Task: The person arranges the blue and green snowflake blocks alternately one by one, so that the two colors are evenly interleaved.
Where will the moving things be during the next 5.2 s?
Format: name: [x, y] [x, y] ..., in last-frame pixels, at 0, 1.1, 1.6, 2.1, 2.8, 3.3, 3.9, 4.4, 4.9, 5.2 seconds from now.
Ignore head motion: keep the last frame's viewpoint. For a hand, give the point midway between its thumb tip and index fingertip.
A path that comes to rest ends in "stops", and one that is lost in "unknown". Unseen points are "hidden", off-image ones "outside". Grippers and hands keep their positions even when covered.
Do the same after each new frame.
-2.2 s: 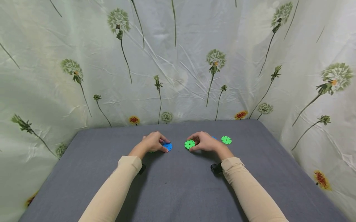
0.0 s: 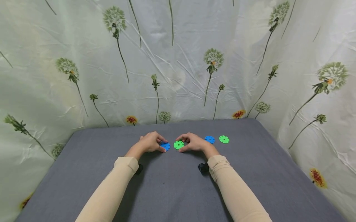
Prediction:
left hand: [165, 148] [165, 147] [165, 148] [166, 148] [176, 146] [179, 147] stops
right hand: [175, 147] [175, 147] [175, 147] [183, 140] [202, 138] [206, 140] stops

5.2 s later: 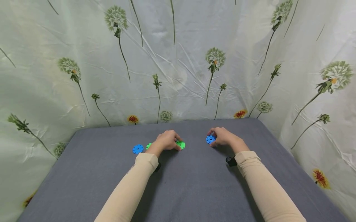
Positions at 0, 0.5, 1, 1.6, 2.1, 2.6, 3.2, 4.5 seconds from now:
blue snowflake block: [211, 139] [211, 141] [212, 142] [210, 142] [206, 142] [201, 142] [194, 144] [193, 143]
right hand: [208, 141] [209, 143] [208, 143] [207, 143] [203, 144] [198, 144] [190, 145] [190, 145]

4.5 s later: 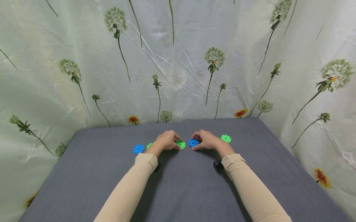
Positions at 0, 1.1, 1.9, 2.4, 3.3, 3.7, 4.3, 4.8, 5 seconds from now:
left hand: [181, 146] [181, 146] [188, 144] [192, 144] stops
right hand: [190, 145] [192, 143] [217, 137] [223, 139] [225, 138] [225, 139] [223, 140] [222, 141] [220, 141]

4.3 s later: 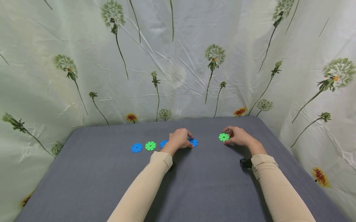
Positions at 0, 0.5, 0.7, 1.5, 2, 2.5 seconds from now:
green snowflake block: [224, 137] [223, 138] [221, 138] [209, 141] [206, 142] [205, 142]
right hand: [223, 139] [221, 140] [219, 140] [207, 143] [204, 144] [203, 144]

